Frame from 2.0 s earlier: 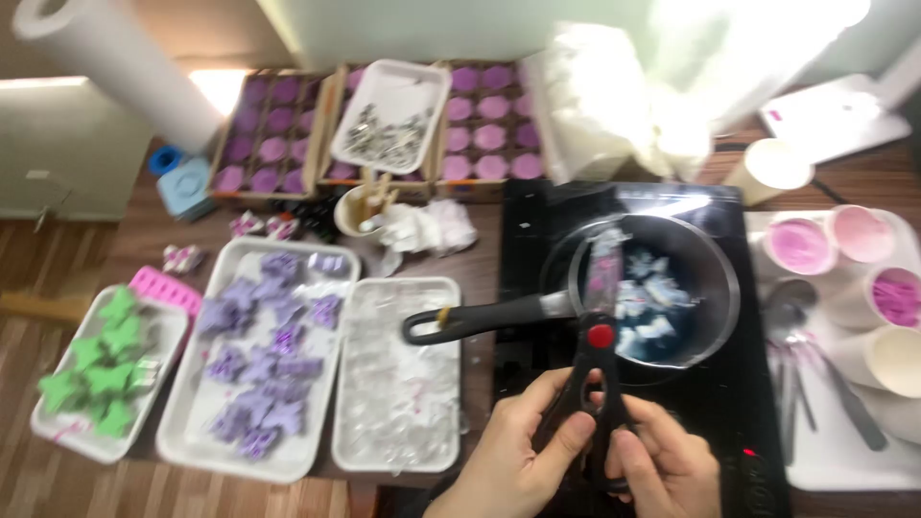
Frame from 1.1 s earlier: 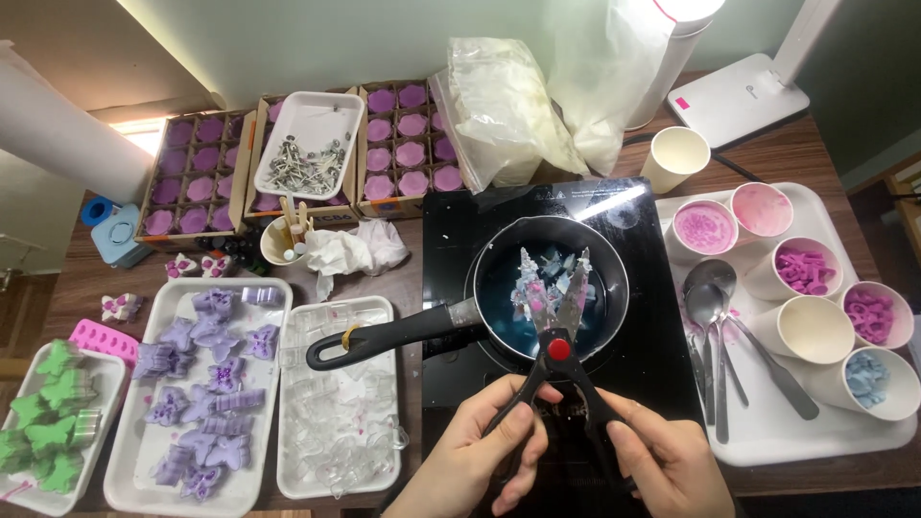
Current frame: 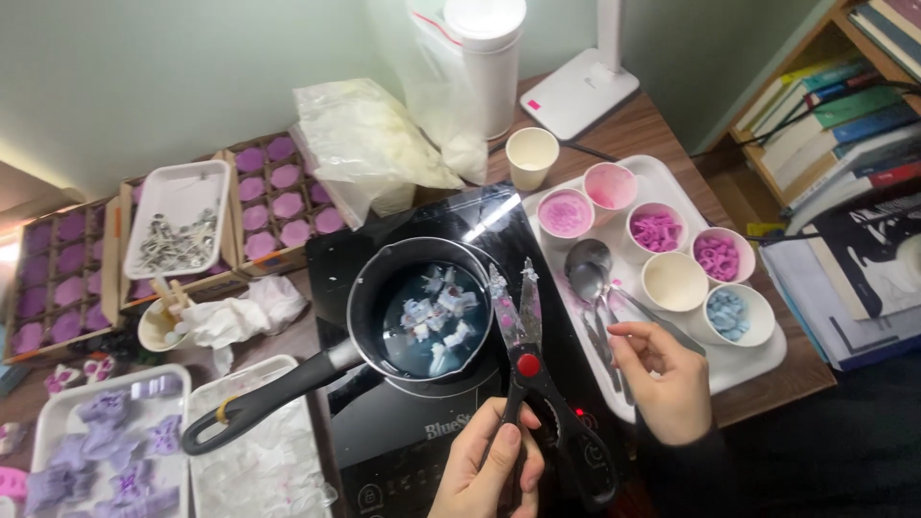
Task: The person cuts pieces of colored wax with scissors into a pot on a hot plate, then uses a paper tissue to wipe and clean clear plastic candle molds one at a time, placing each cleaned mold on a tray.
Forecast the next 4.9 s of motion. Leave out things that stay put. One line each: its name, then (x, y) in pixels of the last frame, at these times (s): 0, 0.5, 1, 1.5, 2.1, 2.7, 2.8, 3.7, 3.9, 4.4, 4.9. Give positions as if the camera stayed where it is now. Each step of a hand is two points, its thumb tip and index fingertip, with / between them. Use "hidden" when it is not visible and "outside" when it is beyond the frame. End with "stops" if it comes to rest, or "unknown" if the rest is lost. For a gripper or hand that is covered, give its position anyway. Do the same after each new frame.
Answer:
black scissors with red pivot: (528, 373) (593, 376) (592, 376) (524, 388) (416, 393) (414, 404) (412, 403) (397, 402) (395, 403) (389, 400) (382, 400)
small metal spoon: (593, 304) (593, 304) (606, 306) (624, 298) (456, 344) (439, 315) (438, 309) (452, 323) (458, 290) (461, 297) (474, 282)
left hand: (512, 422)/(534, 425) (575, 422)/(592, 428) (574, 420)/(592, 425) (493, 441)/(521, 443) (380, 440)/(424, 428) (377, 446)/(416, 441) (376, 447)/(416, 440) (363, 452)/(403, 437) (360, 452)/(401, 437) (354, 447)/(395, 433) (348, 457)/(379, 439)
right hand: (615, 343)/(612, 328) (631, 342)/(638, 329) (624, 349)/(633, 331) (652, 337)/(657, 320) (533, 347)/(519, 328) (502, 315)/(488, 302) (496, 310)/(488, 295) (521, 327)/(509, 317) (525, 305)/(513, 288) (526, 308)/(516, 292) (537, 299)/(529, 282)

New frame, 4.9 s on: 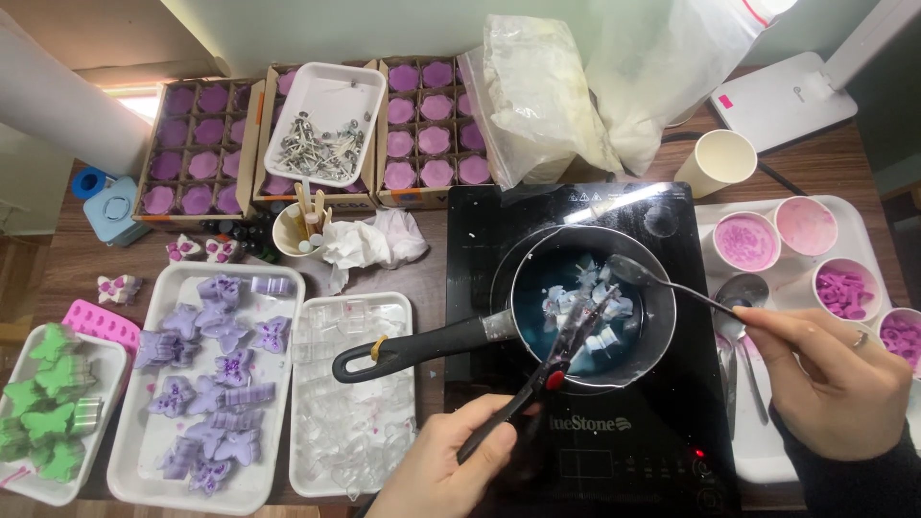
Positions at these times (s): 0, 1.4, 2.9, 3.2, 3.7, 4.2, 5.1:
black scissors with red pivot: (550, 380) (530, 361) (518, 352) (506, 350) (500, 348) (506, 355) (781, 418)
small metal spoon: (669, 285) (658, 297) (648, 314) (653, 318) (634, 317) (658, 306) (888, 377)
left hand: (513, 428)/(531, 415) (521, 432)/(504, 401) (511, 418)/(494, 390) (507, 418)/(486, 390) (508, 414)/(486, 389) (515, 427)/(497, 400) (745, 462)/(789, 491)
right hand: (749, 329)/(748, 308) (726, 347)/(722, 324) (718, 363)/(715, 340) (719, 369)/(720, 348) (686, 370)/(685, 354) (699, 374)/(692, 351) (858, 462)/(819, 458)

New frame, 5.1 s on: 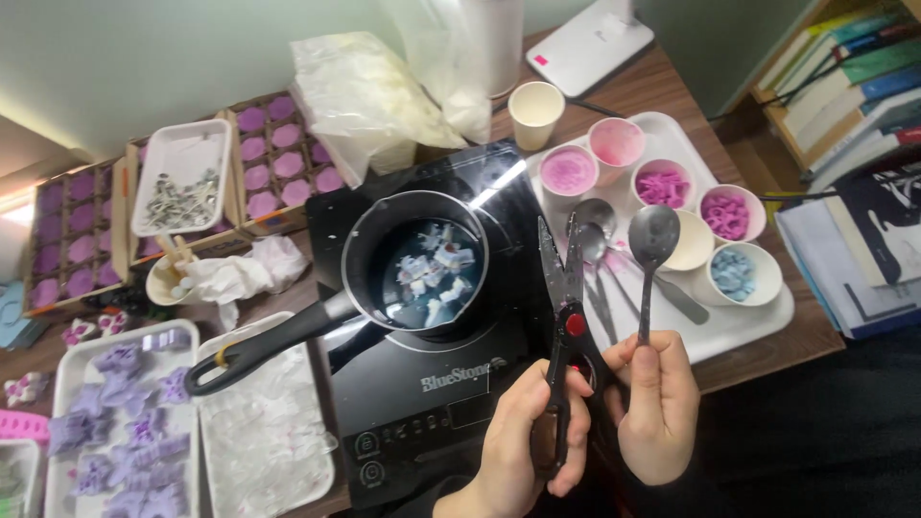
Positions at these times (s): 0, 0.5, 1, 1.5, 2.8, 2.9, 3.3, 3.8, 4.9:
black scissors with red pivot: (574, 331) (646, 325) (648, 313) (628, 304) stops
small metal spoon: (649, 269) (729, 266) (685, 265) (649, 258) (628, 270) (626, 270) (629, 271) (631, 285) (631, 285)
left hand: (536, 377)/(580, 389) (631, 376)/(637, 368) (707, 409)/(638, 344) (685, 385)/(637, 340) (656, 365)/(644, 332) (655, 364)/(642, 332) (652, 361)/(641, 333) (646, 372)/(639, 334) (172, 449)/(165, 421)
right hand: (645, 348)/(623, 355) (719, 343)/(699, 346) (709, 324)/(695, 329) (674, 303)/(672, 302) (648, 317)/(658, 311) (647, 315)/(656, 309) (650, 315)/(659, 302) (669, 322)/(684, 291) (366, 452)/(358, 431)

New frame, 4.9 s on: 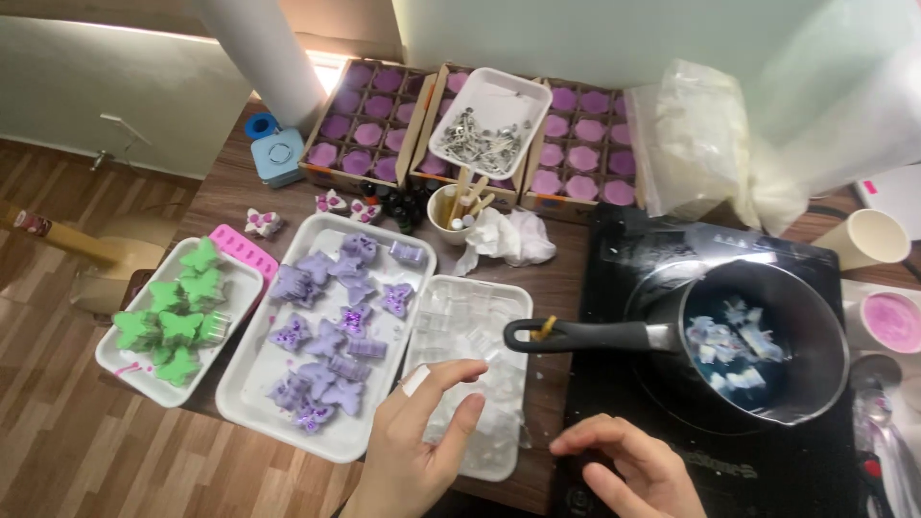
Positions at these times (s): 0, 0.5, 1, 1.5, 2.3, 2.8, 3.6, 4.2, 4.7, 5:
white paper tissue: (489, 236) (489, 236) (489, 236) (500, 237) (498, 368) (507, 432) (511, 434) (525, 350) (498, 231) (494, 242)
black saucepan with long handle: (763, 341) (763, 341) (763, 341) (769, 311) (763, 318) stops
left hand: (477, 397)/(477, 367) (466, 333)/(463, 302) (501, 296)/(493, 263) (504, 281)/(480, 249) (498, 441)/(474, 377) outside/(480, 439) (484, 483)/(448, 484) (459, 382)/(467, 364) (450, 279)/(458, 240) (480, 290)/(477, 270)
right hand: (590, 468)/(576, 442) (528, 419)/(519, 383) (541, 394)/(558, 335) (573, 436)/(586, 406) (516, 444)/(549, 356) (507, 449)/(495, 443) (517, 511)/(517, 456) (556, 383)/(548, 359) (545, 265)/(549, 250) (555, 280)/(539, 272)

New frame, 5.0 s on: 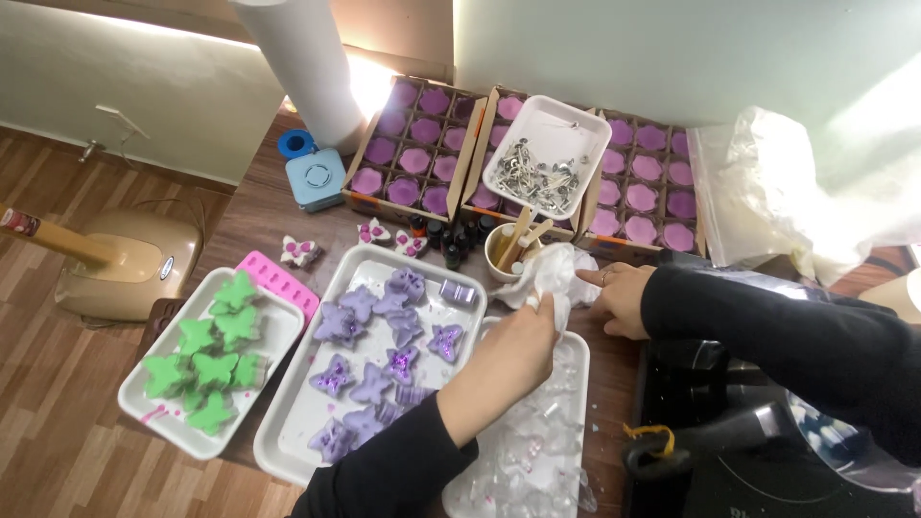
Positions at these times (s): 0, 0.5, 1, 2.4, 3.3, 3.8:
pink-stained paper tissue: (583, 283) (580, 273) (633, 287) outside outside outside
left hand: (546, 336)/(544, 314) (536, 308)/(536, 290) (611, 298)/(599, 278) outside/(503, 515) outside/(508, 477) outside/(515, 491)
right hand: (612, 331)/(593, 319) (614, 301)/(598, 294) (643, 287)/(643, 258) outside/(662, 482) outside outside/(629, 517)

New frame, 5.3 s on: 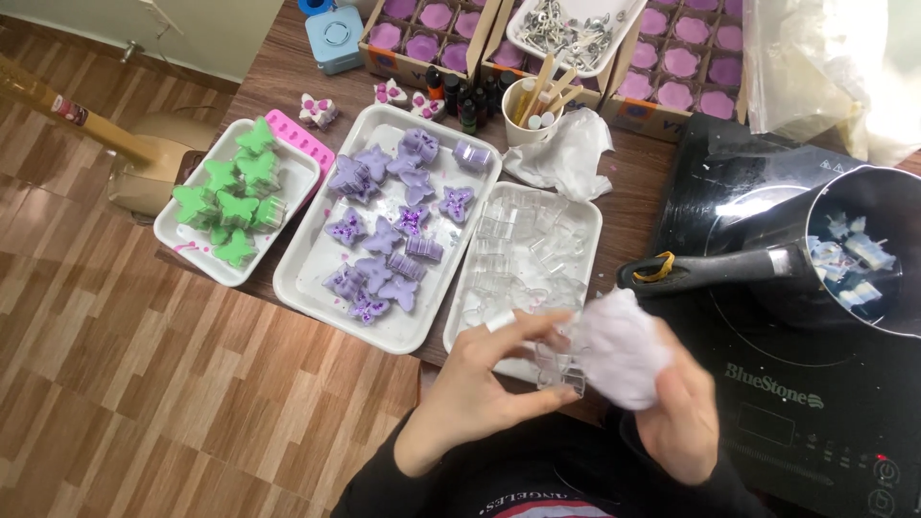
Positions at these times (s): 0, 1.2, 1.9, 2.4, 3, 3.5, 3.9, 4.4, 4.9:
pink-stained paper tissue: (622, 348) (591, 348) (604, 349) (606, 341) (612, 345) (621, 355) (612, 350) (614, 354) (611, 371)
clear plastic candle mold: (560, 361) (559, 357) (559, 360) (573, 350) (578, 351) (585, 373) (585, 363) (579, 363) (571, 368)
left hand: (574, 399)/(573, 316) (571, 396)/(569, 330) (574, 391)/(574, 327) (572, 360)/(567, 307) (582, 377)/(574, 355) (593, 397)/(579, 376) (606, 393)/(583, 369) (601, 398)/(556, 303) (605, 420)/(580, 340)
right hand: (651, 361)/(630, 320) (601, 384)/(590, 332) (605, 387)/(612, 324) (607, 373)/(612, 322) (598, 380)/(614, 328) (632, 363)/(632, 341) (614, 380)/(607, 337) (619, 380)/(621, 324) (618, 385)/(601, 341)

